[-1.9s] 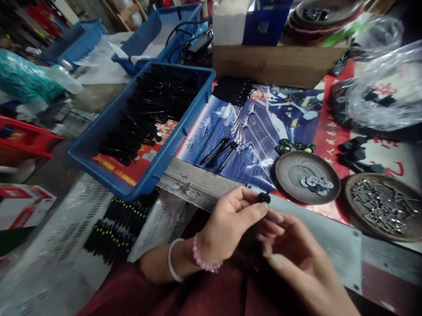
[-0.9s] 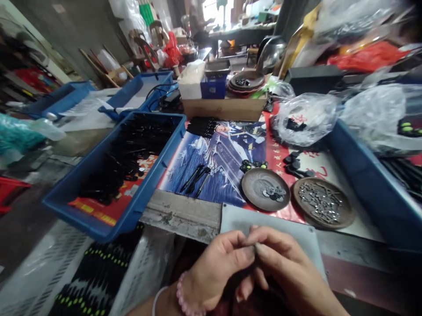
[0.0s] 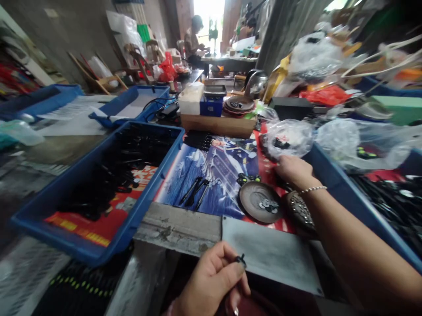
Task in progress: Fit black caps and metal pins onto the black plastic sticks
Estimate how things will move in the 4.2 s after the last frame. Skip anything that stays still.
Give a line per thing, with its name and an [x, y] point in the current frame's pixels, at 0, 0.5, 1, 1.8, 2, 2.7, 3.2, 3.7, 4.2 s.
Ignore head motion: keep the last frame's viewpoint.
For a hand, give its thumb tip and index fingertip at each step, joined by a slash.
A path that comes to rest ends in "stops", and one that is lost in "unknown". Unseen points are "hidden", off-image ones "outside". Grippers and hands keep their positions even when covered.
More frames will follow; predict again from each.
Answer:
black plastic stick: [239, 262] [237, 254] [258, 259] [268, 263] [267, 262] [251, 262] [255, 268] [253, 244] [246, 233]
black round cap with stem: hidden [277, 173] [266, 253] [281, 255] [277, 257] [254, 254] [261, 261] [260, 237] [251, 225]
left hand: [245, 259]/[238, 268] [243, 254]/[237, 257] [269, 258]/[259, 266] [284, 262]/[269, 268] [282, 262]/[269, 269] [270, 274]/[261, 245] [267, 269]/[260, 245] [265, 245]/[258, 226] [256, 229]/[247, 217]
right hand: [268, 163]/[272, 162] [272, 181]/[270, 168] [268, 231]/[265, 241] [280, 236]/[290, 252] [273, 235]/[286, 254] [258, 251]/[269, 270] [260, 241]/[259, 255] [282, 228]/[277, 225] [308, 213]/[312, 221]

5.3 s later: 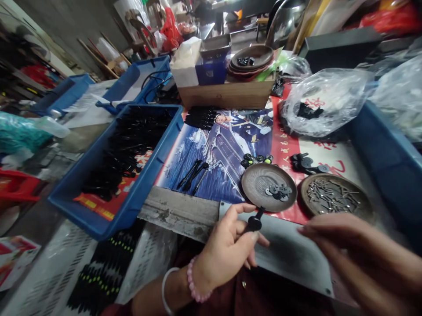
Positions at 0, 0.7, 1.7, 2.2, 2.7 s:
black plastic stick: [248, 231] [245, 244] [249, 253] [251, 255] [241, 265]
black round cap with stem: [255, 223] [258, 235] [258, 245] [260, 250] [249, 262]
small metal pin: [300, 229] [258, 244] hidden hidden hidden
left hand: [259, 233]/[253, 212] [250, 247]/[265, 232] [255, 260]/[264, 255] unknown
right hand: [310, 234]/[309, 229] [269, 256]/[264, 256] [254, 247]/[254, 240] [259, 253]/[257, 256] [245, 267]/[246, 276]

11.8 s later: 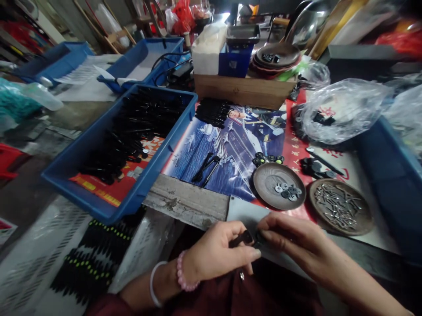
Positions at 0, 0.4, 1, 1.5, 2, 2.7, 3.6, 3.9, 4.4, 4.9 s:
black plastic stick: [240, 240] [246, 239] [256, 244] [255, 268] [244, 240] [255, 231] [244, 237] [240, 240] [254, 244] [264, 247]
black round cap with stem: hidden hidden hidden hidden hidden hidden [303, 159] [288, 195] [269, 239] [280, 236]
left hand: [260, 252]/[251, 250] [267, 248]/[256, 246] [273, 241]/[262, 246] [274, 261]/[269, 261] [249, 217]/[247, 220] [265, 231]/[257, 233] unknown
right hand: [261, 231]/[259, 238] [265, 233]/[263, 239] [273, 243]/[264, 237] [273, 252]/[263, 255] [248, 258]/[249, 229] [282, 255]/[272, 232] [298, 157]/[304, 159] [289, 186]/[284, 178] [274, 225]/[264, 220] [288, 222]/[278, 217]

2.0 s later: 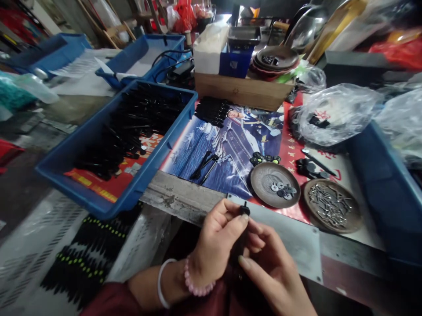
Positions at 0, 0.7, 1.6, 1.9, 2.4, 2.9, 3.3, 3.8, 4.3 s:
black plastic stick: [240, 235] [251, 226] [240, 233] [236, 235] [250, 240] [259, 242] [255, 238] [248, 242] [245, 239]
black round cap with stem: hidden hidden [298, 159] [284, 193] [264, 234] [275, 232] [265, 234] [259, 239] [253, 236]
left hand: [245, 213]/[243, 216] [260, 227]/[253, 229] unknown
right hand: [243, 253]/[245, 225] [276, 249]/[267, 228] [294, 158]/[299, 159] [284, 184]/[280, 177] [270, 221]/[260, 217] [283, 218]/[273, 214] [273, 227]/[269, 222] [260, 226]/[254, 234] [259, 225]/[251, 231]

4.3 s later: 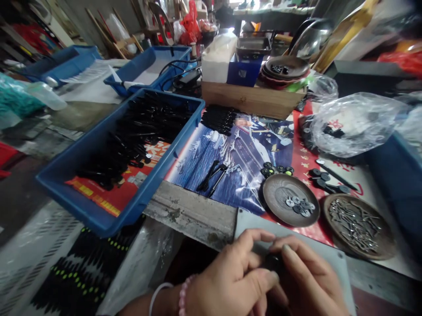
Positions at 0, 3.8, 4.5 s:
black plastic stick: [264, 266] [262, 242] [265, 256]
black round cap with stem: [274, 262] [270, 235] [279, 247]
small metal pin: hidden [314, 260] [281, 261]
left hand: [281, 276]/[274, 243] [277, 243]/[271, 233] [277, 260]/[280, 246]
right hand: [280, 249]/[270, 255] [323, 265]/[327, 266] [289, 263]/[293, 273]

